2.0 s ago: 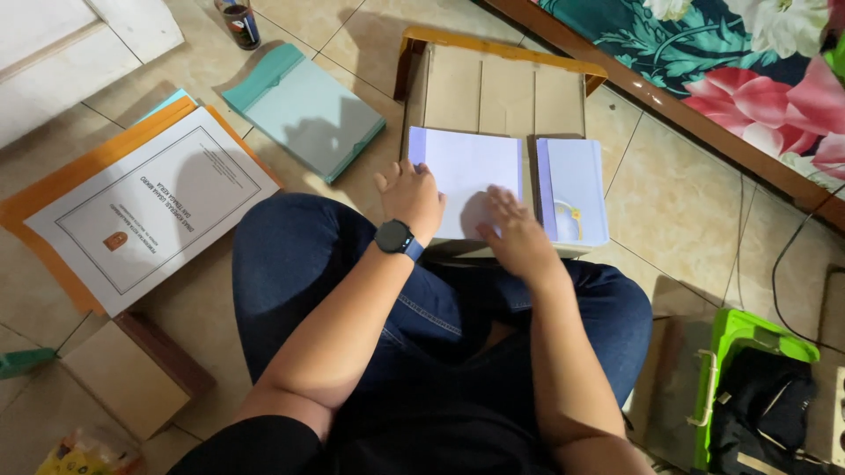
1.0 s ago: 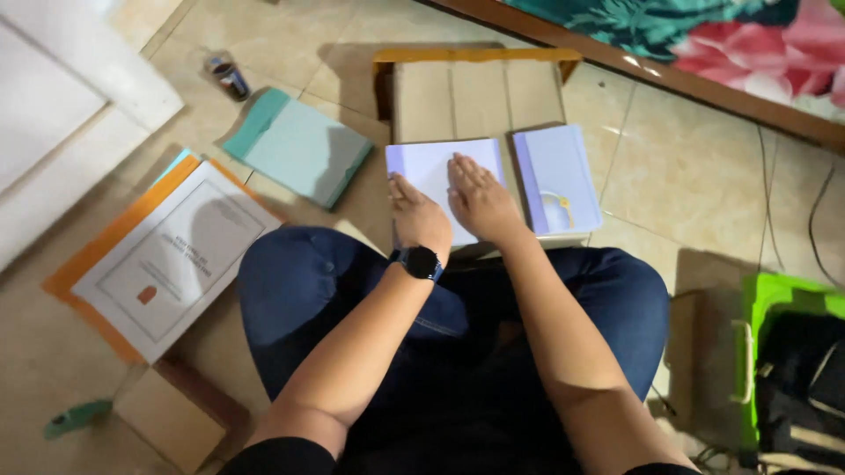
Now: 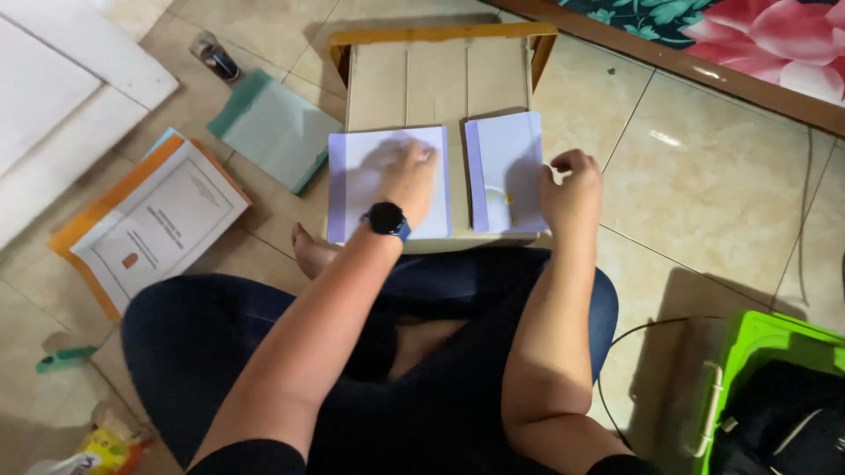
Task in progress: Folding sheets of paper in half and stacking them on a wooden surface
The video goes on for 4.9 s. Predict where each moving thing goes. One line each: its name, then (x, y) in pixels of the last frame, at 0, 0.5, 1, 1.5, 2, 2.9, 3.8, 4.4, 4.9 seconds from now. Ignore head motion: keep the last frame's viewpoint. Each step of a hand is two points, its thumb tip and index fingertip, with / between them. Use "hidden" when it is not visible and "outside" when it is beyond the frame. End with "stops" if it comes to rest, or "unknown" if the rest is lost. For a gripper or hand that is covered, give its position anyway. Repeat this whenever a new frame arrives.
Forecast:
lavender sheet with purple edges: (507, 173) (507, 173) (498, 171) (498, 168) (500, 164) (458, 145) (388, 173) stops
left hand: (434, 174)/(430, 150) (469, 181)/(467, 162) (467, 185)/(467, 162) (465, 182)/(466, 163) (474, 189)/(466, 158) (447, 161)/(446, 157) (332, 179)/(322, 168) (336, 182)/(316, 151) (389, 186)/(383, 151)
right hand: (545, 172)/(554, 167) (533, 184)/(547, 177) (512, 184)/(538, 176) (503, 188)/(534, 182) (498, 184)/(540, 167) (436, 198)/(485, 148) (442, 189)/(448, 170) (444, 198)/(450, 168) (449, 201)/(456, 161)

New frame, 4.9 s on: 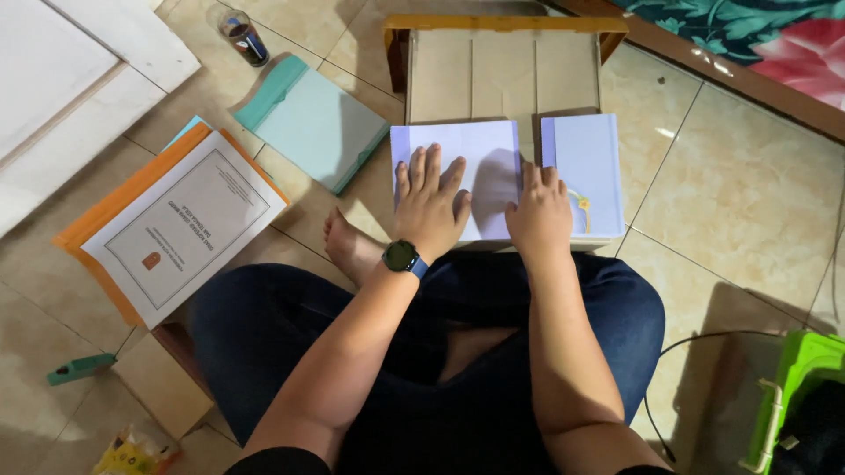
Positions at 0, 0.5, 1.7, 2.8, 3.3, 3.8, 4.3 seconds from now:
lavender sheet with purple edges: (582, 175) (582, 175) (582, 175) (595, 153) (481, 158) (469, 179) (468, 181)
left hand: (467, 196)/(460, 160) (454, 193)/(444, 154) (547, 209)/(551, 185) (550, 167)/(552, 163) (426, 168)/(421, 166) (415, 189)/(407, 190) (415, 193)/(403, 182)
right hand: (517, 212)/(529, 172) (459, 160)/(454, 120) (601, 201)/(635, 171) (591, 180)/(634, 153) (514, 207)/(520, 188) (521, 216)/(533, 183) (522, 216)/(535, 177)

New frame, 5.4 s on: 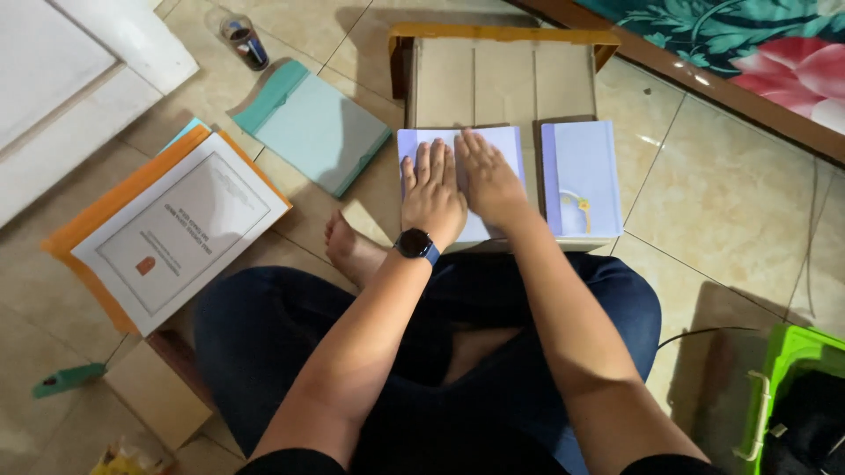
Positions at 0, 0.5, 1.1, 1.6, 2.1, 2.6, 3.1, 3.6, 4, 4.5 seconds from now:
lavender sheet with purple edges: (582, 179) (582, 179) (577, 182) (596, 179) (515, 162) (469, 184) (464, 185) stops
left hand: (457, 193)/(447, 150) (469, 190)/(464, 156) (579, 199)/(546, 183) (569, 192)/(564, 180) (497, 171)/(493, 169) (413, 183)/(407, 183) (410, 186)/(404, 186) (409, 187)/(404, 187) (434, 181)/(438, 157) (469, 183)/(466, 147)
right hand: (463, 178)/(459, 139) (579, 207)/(586, 185) (575, 206)/(615, 190) (582, 207)/(620, 191) (530, 214)/(539, 179) (522, 222)/(538, 186) (516, 227)/(524, 196) (505, 228)/(523, 194) (474, 232)/(471, 201) (470, 227)/(478, 181)

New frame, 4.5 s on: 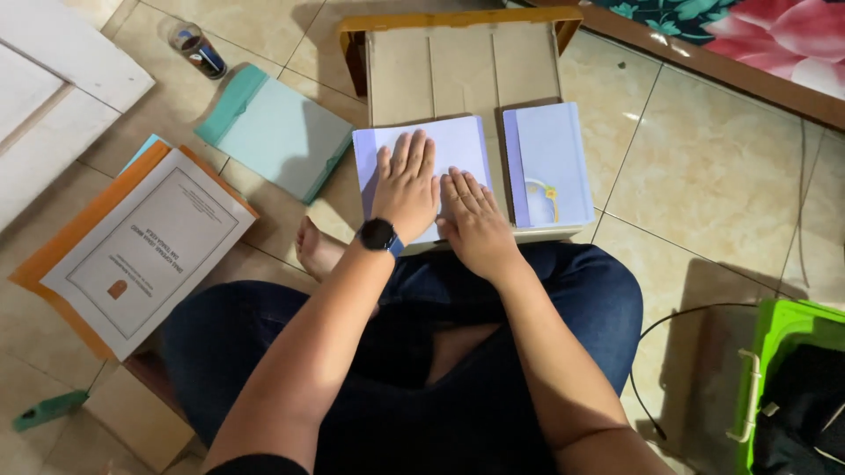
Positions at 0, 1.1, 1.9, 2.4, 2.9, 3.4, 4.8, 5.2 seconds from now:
lavender sheet with purple edges: (548, 166) (548, 166) (458, 154) (436, 180) (433, 182) (429, 185) (425, 185) (422, 187)
left hand: (436, 179)/(430, 141) (536, 190)/(508, 165) (401, 172)/(398, 173) (380, 188)/(374, 189) (382, 191)/(370, 178) (381, 193)/(382, 177) (389, 172)/(346, 150) (375, 164)/(364, 162)
right hand: (439, 224)/(445, 176) (548, 204)/(585, 166) (509, 199)/(516, 209) (495, 210)/(504, 179) (496, 213)/(503, 176) (487, 218)/(491, 190) (471, 189)/(487, 147) (461, 189)/(480, 150)

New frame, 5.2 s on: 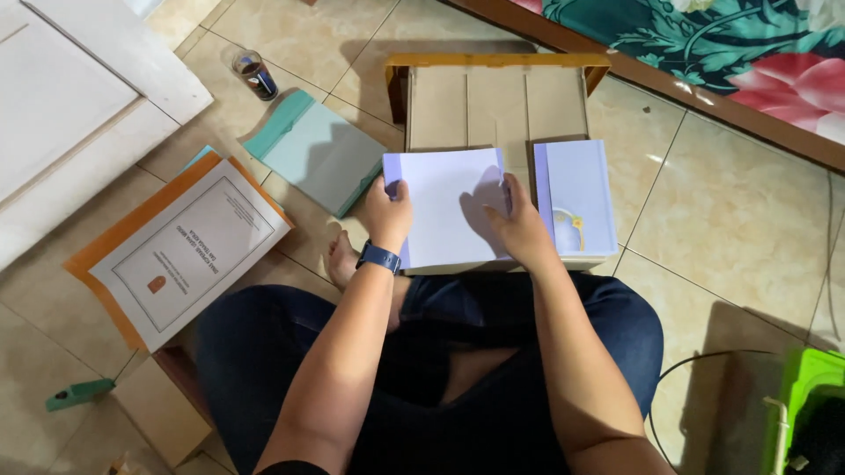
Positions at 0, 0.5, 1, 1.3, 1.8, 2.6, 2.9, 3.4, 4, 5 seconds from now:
stack of unfolded lavender sheets: (448, 207) (473, 192) (463, 186) (453, 203) (456, 211) stops
lavender sheet with purple edges: (448, 207) (473, 194) (464, 185) (454, 203) (453, 205) (453, 205) (453, 205) hidden hidden hidden
lavender sheet with purple edges: (574, 198) (574, 198) (574, 198) (574, 198) (574, 198) (571, 196) (580, 192) (485, 168) (455, 204) (452, 206)
left hand: (405, 183)/(394, 181) (423, 200)/(402, 170) (430, 189)/(408, 171) (416, 199)/(396, 186) (459, 213)/(454, 179) (461, 214)/(458, 180) (459, 213)/(455, 179) (444, 188)/(418, 169) (413, 216)/(391, 183) (421, 211)/(423, 201)
right hand: (486, 211)/(506, 176) (512, 210)/(528, 206) (505, 206)/(518, 191) (492, 212)/(507, 199) (489, 223)/(507, 195) (548, 219)/(593, 194) (613, 207)/(615, 209) (558, 199)/(549, 195) (511, 222)/(519, 198) (506, 227)/(518, 200)

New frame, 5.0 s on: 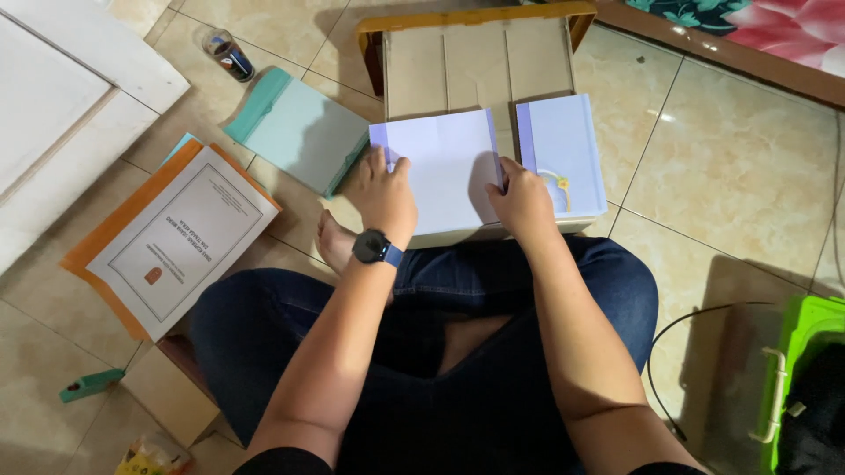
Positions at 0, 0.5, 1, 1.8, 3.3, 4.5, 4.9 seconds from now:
lavender sheet with purple edges: (561, 157) (561, 157) (561, 157) (561, 157) (444, 169) stops
left hand: (403, 181)/(404, 170) (407, 176)/(406, 166) (410, 177)/(407, 160) (544, 183)/(525, 184) (427, 206)/(415, 181) (449, 241)/(428, 187) (446, 236)/(426, 185)
right hand: (492, 191)/(504, 162) (428, 174)/(427, 133) (444, 218)/(438, 179) (562, 192)/(602, 166) (500, 197)/(516, 160) (476, 215)/(473, 176) (438, 163)/(433, 120)

